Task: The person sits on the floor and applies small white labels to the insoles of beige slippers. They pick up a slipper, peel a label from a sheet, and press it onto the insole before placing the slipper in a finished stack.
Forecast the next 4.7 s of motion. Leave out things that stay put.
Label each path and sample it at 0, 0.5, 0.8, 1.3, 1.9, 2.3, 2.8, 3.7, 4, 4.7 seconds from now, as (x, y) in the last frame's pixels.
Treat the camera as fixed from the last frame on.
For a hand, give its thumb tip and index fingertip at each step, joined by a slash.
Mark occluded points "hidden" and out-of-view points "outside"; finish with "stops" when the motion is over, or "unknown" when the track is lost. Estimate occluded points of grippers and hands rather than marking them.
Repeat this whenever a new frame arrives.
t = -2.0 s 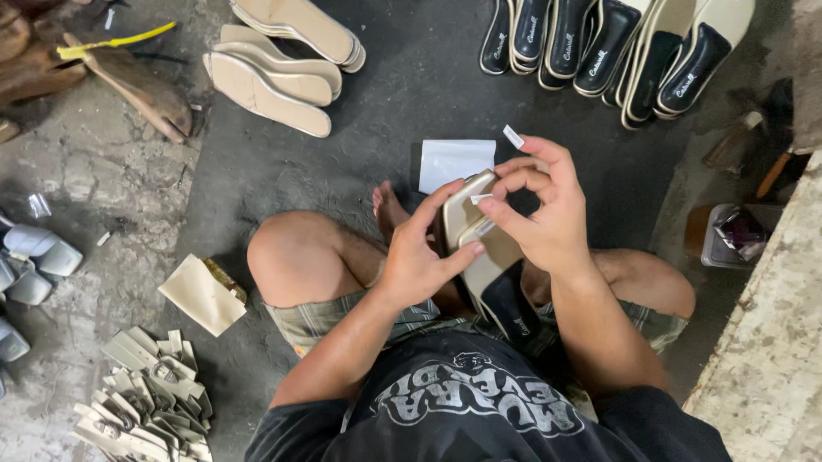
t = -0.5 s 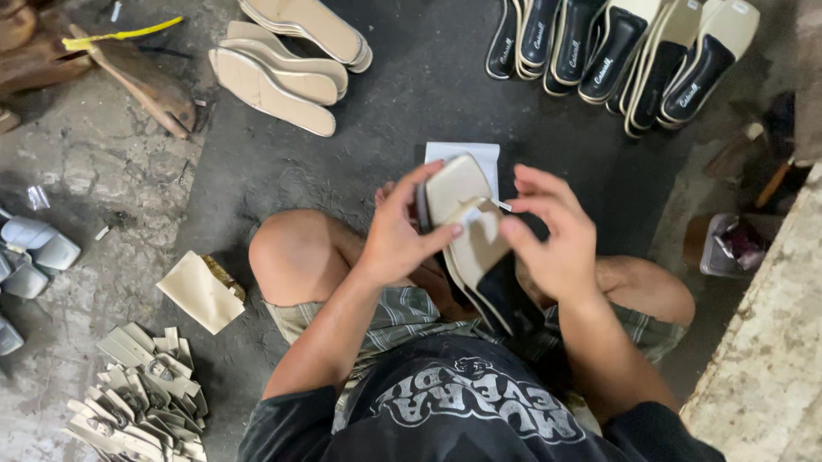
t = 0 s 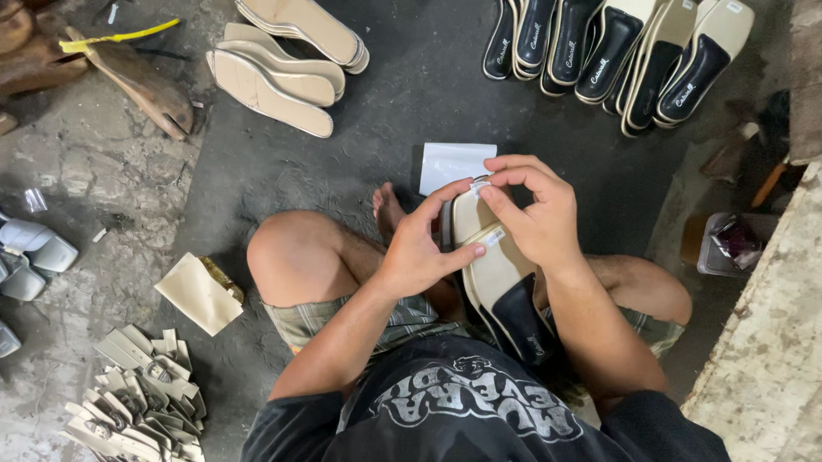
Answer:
stack of beige and black insoles: (498, 267) (501, 274) (502, 270) (441, 202) (465, 241) (489, 270) (464, 233) (436, 55) outside (476, 38)
left hand: (483, 252)/(471, 184) (486, 257)/(476, 191) (487, 254)/(478, 186) (415, 189)/(377, 138) (453, 218)/(423, 150) (487, 254)/(471, 182) (441, 218)/(411, 159) (360, 113)/(338, 81) (395, 141)/(386, 109) outside
right hand: (485, 191)/(491, 180) (487, 197)/(490, 189) (489, 200)/(505, 158) (467, 267)/(497, 183) (475, 255)/(495, 208) (479, 202)/(481, 193) (483, 241)/(499, 196) (426, 111)/(466, 41) (429, 34)/outside (483, 196)/(485, 173)

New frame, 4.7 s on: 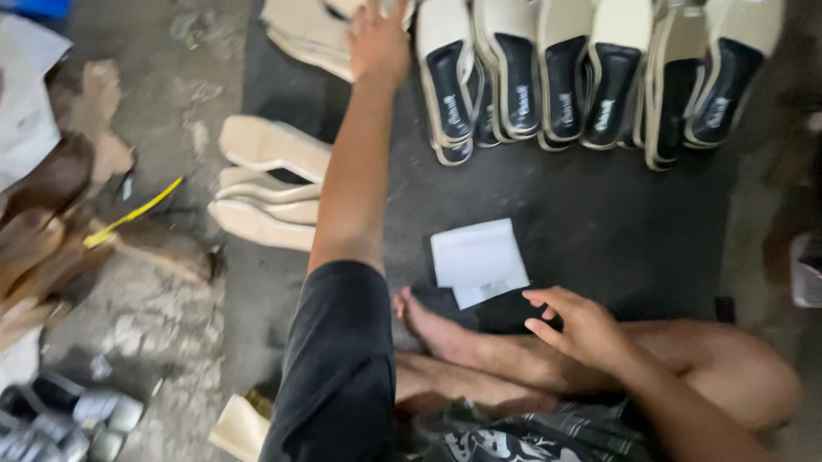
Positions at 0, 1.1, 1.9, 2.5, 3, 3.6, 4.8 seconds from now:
white label sheet: (478, 261) (478, 261) (478, 261) (496, 300) (584, 345) (535, 335) (535, 359)
left hand: (406, 44)/outside (326, 88)/(312, 69) outside (472, 278)/(427, 255) (553, 397)/(558, 365) (569, 364)/(564, 340) (555, 343)/(543, 336)
right hand: (528, 324)/(524, 291) (536, 311)/(531, 282) (534, 331)/(531, 302) (542, 334)/(540, 308) (679, 303)/(635, 259) (575, 337)/(577, 328) (570, 343)/(572, 330)

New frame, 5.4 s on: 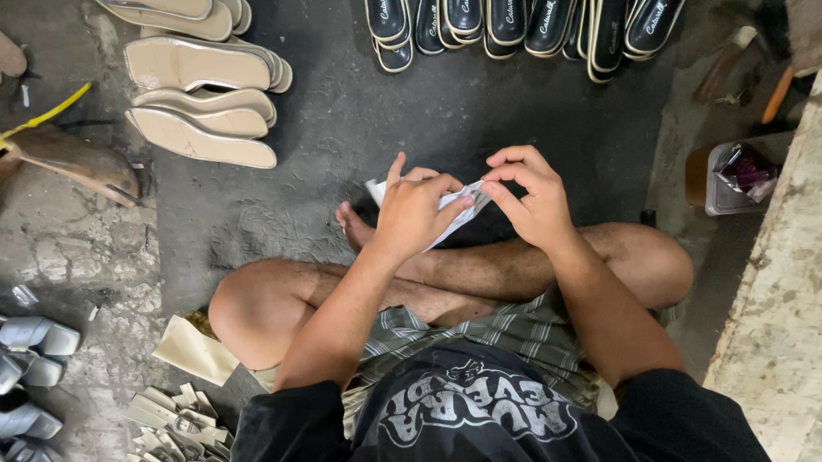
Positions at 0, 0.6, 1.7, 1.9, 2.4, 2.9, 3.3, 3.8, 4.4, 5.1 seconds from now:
white label sheet: (452, 212) (449, 212) (446, 217) (446, 219) (446, 215) (451, 218) (450, 227) (441, 173) stops
stack of beige insoles: (202, 132) (202, 132) (202, 132) (202, 132) (202, 132) (202, 132) (202, 132) (202, 132) (185, 102) (89, 190)
small white labels: hidden (473, 148) (490, 141) (485, 135) (492, 134) (493, 125) (483, 124) (525, 95) (482, 97) (481, 95)
left hand: (470, 201)/(459, 192) (472, 204)/(462, 197) (469, 198)/(448, 195) (470, 202)/(453, 199) (466, 203)/(456, 191) (470, 205)/(461, 197) (469, 202)/(455, 191) (197, 58)/(132, 80) (197, 72)/(126, 104) (118, 119)/(44, 89)
right hand: (486, 186)/(488, 177) (478, 195)/(478, 155) (484, 188)/(504, 149) (481, 194)/(495, 147) (487, 187)/(498, 148) (477, 200)/(490, 146) (476, 199)/(475, 149) (506, 153)/(529, 102) (471, 151)/(487, 107) (478, 143)/(489, 103)

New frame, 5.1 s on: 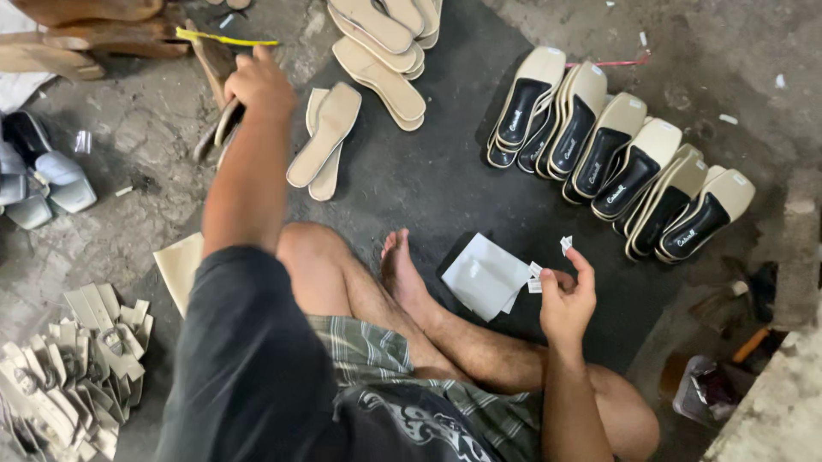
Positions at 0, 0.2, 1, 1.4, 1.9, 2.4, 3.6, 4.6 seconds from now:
stack of beige insoles: (225, 126) (434, 157) (531, 366) (532, 371) (517, 324) (512, 351) (530, 363) (531, 372)
small white labels: (566, 244) (584, 240) (643, 270) (670, 283) (585, 278) (615, 291) (598, 266) (620, 248)
left hand: (290, 97)/(262, 49) (419, 183)/(391, 106) (540, 354)/(540, 298) (538, 358)/(534, 299) (516, 310)/(501, 264) (511, 322)/(493, 255) (535, 365)/(519, 276) (534, 367)/(518, 284)
right hand: (546, 274)/(568, 253) (559, 277)/(591, 249) (568, 322)/(642, 292) (551, 312)/(617, 304) (498, 349)/(575, 284) (548, 334)/(613, 302) (550, 310)/(607, 279) (576, 297)/(620, 254)

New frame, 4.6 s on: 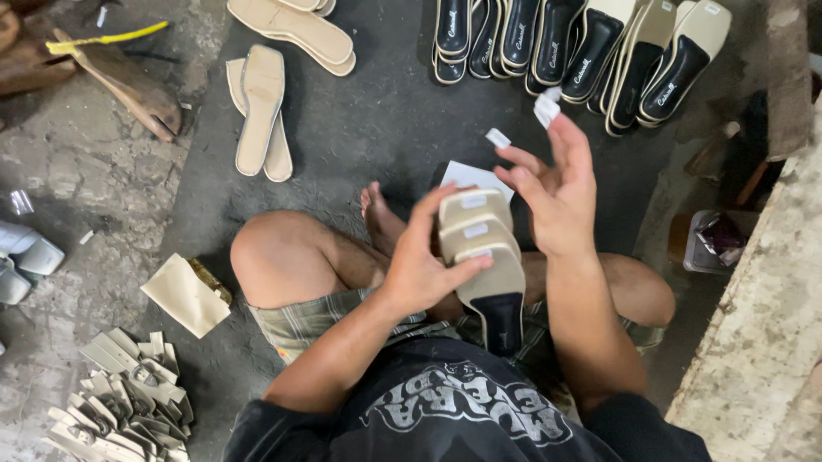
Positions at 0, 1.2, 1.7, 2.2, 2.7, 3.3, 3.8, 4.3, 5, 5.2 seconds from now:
stack of beige insoles: (484, 263) (466, 238) (486, 269) (494, 269) (492, 257) (574, 117) outside outside stops
pair of beige insoles: (259, 113) (259, 113) (259, 113) (259, 113) (259, 113) (259, 113) (259, 113) (259, 113) (269, 93) (277, 92)
small white labels: (547, 108) (519, 166) (524, 135) (512, 124) (513, 158) (647, 73) (603, 77) (574, 78) (546, 89) (542, 92)
left hand: (488, 258)/(450, 180) (446, 271)/(460, 175) (480, 261)/(477, 193) (488, 264)/(488, 196) (486, 231)/(464, 203) (526, 196)/(508, 119) (415, 18)/outside outside (299, 95)/(225, 64) (296, 69)/(220, 68)
right hand: (514, 174)/(553, 116) (459, 278)/(513, 181) (481, 220)/(532, 146) (472, 208)/(518, 132) (495, 215)/(518, 165) (569, 122)/(649, 90) (554, 125)/(602, 88) (540, 125)/(572, 87) (523, 132)/(548, 99) (519, 133)/(541, 101)

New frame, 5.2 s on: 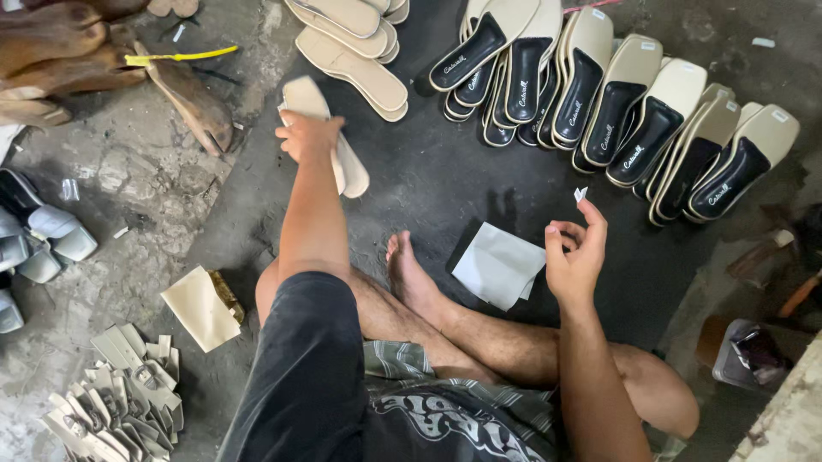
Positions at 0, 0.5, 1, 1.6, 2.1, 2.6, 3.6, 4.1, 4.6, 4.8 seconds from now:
pair of beige insoles: (321, 135) (350, 83) (341, 93) (323, 116) (407, 118) (483, 263) (477, 353) (477, 353) (480, 350) (480, 317)
stack of beige insoles: (352, 73) (352, 73) (357, 97) (318, 119) (412, 117) (539, 275) (524, 367) (528, 370) stops
small white labels: (581, 195) (574, 194) (572, 195) (571, 199) (573, 205) (595, 230) (567, 249) (577, 236) (605, 235) (592, 250)
left hand: (343, 122)/(273, 111) (354, 66)/(341, 75) (346, 78)/(341, 81) (341, 113)/(301, 100) (429, 133)/(403, 109) (500, 282)/(490, 226) (497, 337)/(527, 286) (499, 336)/(522, 294) (502, 340)/(523, 285) (505, 334)/(519, 274)
right hand: (550, 229)/(578, 203) (548, 226)/(572, 201) (544, 227)/(568, 203) (546, 233)/(567, 209) (546, 236)/(569, 213) (508, 300)/(599, 237) (521, 312)/(573, 258) (524, 311)/(580, 250) (526, 312)/(604, 246) (519, 314)/(593, 256)

